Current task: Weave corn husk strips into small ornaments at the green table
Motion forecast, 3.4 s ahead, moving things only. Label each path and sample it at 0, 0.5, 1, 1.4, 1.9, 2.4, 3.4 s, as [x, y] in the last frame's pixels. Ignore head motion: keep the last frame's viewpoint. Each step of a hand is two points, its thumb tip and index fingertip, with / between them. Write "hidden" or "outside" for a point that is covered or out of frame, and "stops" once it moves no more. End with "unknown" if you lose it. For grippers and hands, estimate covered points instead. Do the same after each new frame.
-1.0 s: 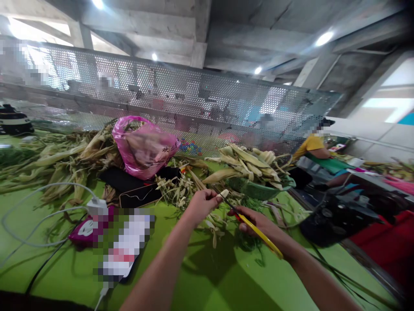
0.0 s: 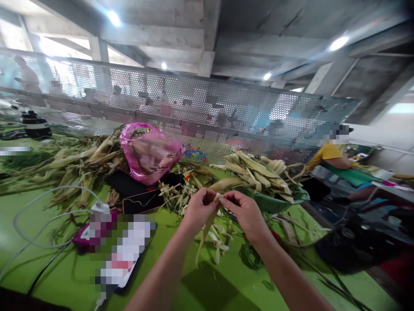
pale corn husk strip: [208, 225] [212, 201] [220, 189] [211, 186] [215, 186] stops
left hand: [222, 201]/[216, 199] [215, 197]/[212, 195] [219, 193]/[220, 205] [221, 198]/[217, 206] [227, 203]/[220, 206] [229, 205]/[222, 208] [226, 206]/[222, 208]
right hand: [220, 199]/[221, 200] [216, 195]/[218, 194] [236, 206]/[231, 203] [226, 213]/[220, 210] [224, 209]/[225, 212] stops

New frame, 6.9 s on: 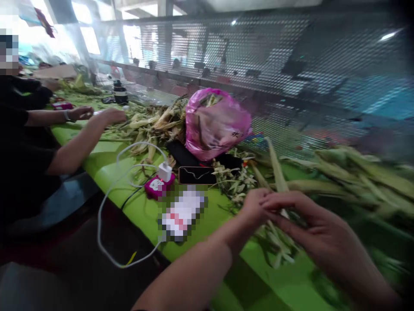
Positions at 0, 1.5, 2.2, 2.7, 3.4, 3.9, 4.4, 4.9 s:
yellow and red handled scissors: outside outside outside outside outside outside outside [404, 290]
pale corn husk strip: [278, 175] [300, 186] [280, 187] [284, 199] [305, 203] [301, 202] [308, 210] [316, 219]
left hand: [287, 204]/[283, 204] [314, 214]/[298, 213] [312, 217]/[298, 210] [308, 211]/[308, 222] [309, 208]/[300, 214] [309, 206]/[297, 209] [317, 217]/[302, 217] [325, 227]/[305, 226]
right hand: [269, 214]/[265, 206] [311, 216]/[311, 219] [309, 221]/[308, 215] [319, 218]/[318, 215] [367, 244]/[358, 234] [380, 288]/[366, 257] [381, 293]/[341, 253] [349, 276]/[324, 254]

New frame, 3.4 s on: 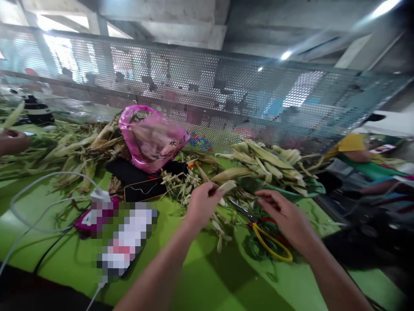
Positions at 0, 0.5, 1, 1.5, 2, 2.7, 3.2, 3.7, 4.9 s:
yellow and red handled scissors: [257, 226] [273, 228] [269, 236] [263, 231] [264, 228] [292, 236] stops
pale corn husk strip: [223, 189] [220, 189] [225, 194] [230, 199] [223, 203] [228, 206] [225, 194] [219, 184] [228, 188]
left hand: [225, 192]/[222, 198] [224, 191]/[219, 196] [230, 197]/[224, 201] [235, 204]/[226, 207] [230, 203]/[231, 204] [234, 201]/[226, 204] [230, 198]/[226, 190] [231, 202]/[233, 207] [239, 203]/[234, 205]
right hand: [260, 205]/[257, 200] [274, 232]/[267, 213] [263, 237]/[249, 218] [252, 234]/[243, 223] [266, 227]/[264, 213] [235, 203]/[239, 209] [244, 204]/[247, 208] [236, 208]/[241, 214] [237, 208]/[237, 211]

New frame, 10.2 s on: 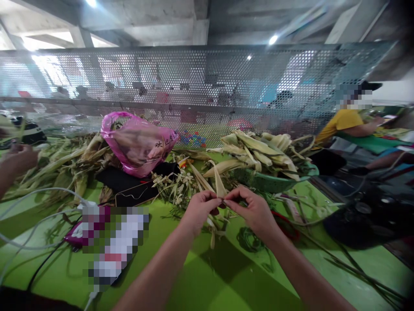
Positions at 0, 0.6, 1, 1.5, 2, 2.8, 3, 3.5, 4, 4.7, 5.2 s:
yellow and red handled scissors: [278, 221] [278, 221] [278, 221] [278, 221] [278, 221] [278, 221] [278, 221] [278, 221] [278, 221] [268, 217] [263, 209]
pale corn husk strip: [219, 185] [215, 186] [221, 186] [216, 189] [220, 189] [227, 190] [227, 190] [228, 193] [218, 188] [213, 185] [210, 185]
left hand: [224, 200]/[222, 203] [222, 200]/[216, 202] [226, 200]/[224, 204] [222, 200]/[218, 202] [223, 198]/[223, 205] [226, 201]/[225, 204] [223, 200]/[224, 203] [222, 197]/[219, 199] [215, 190]/[212, 195] [211, 188]/[209, 194] [210, 187]/[207, 193]
right hand: [226, 200]/[228, 201] [226, 201]/[225, 201] [228, 198]/[229, 199] [226, 200]/[225, 201] [227, 200]/[226, 200] [228, 197]/[231, 192] [226, 196]/[227, 186] [225, 197]/[228, 202] [250, 199]/[246, 199] [265, 220]/[261, 205] [256, 211]/[252, 200]

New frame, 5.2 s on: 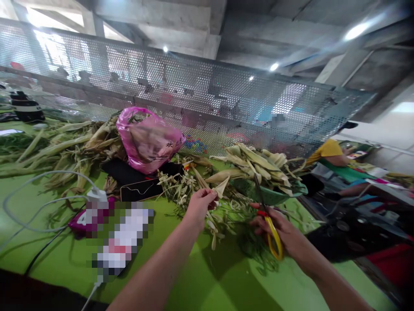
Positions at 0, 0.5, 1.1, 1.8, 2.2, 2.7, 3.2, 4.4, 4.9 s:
yellow and red handled scissors: [267, 216] [252, 226] [249, 224] [250, 223] [262, 226] stops
pale corn husk strip: [220, 189] [222, 190] [222, 197] [218, 199] [222, 195] [238, 196] [243, 196] [237, 204] [237, 204]
corn husk flower sprig: hidden hidden hidden hidden [217, 229] [217, 228] [229, 224] [234, 218] [236, 213]
left hand: [220, 191]/[215, 197] [222, 192]/[217, 197] [227, 195]/[221, 201] [224, 194]/[220, 198] [225, 195]/[222, 197] [212, 222]/[220, 221] [220, 221]/[225, 218] [240, 213]/[235, 208] [242, 209]/[234, 206]
right hand: [258, 218]/[253, 208] [246, 229]/[235, 219] [242, 225]/[233, 219] [256, 225]/[249, 215] [226, 197]/[224, 197] [242, 199]/[242, 201] [248, 199]/[245, 200] [241, 205]/[238, 207] [239, 205]/[239, 207]

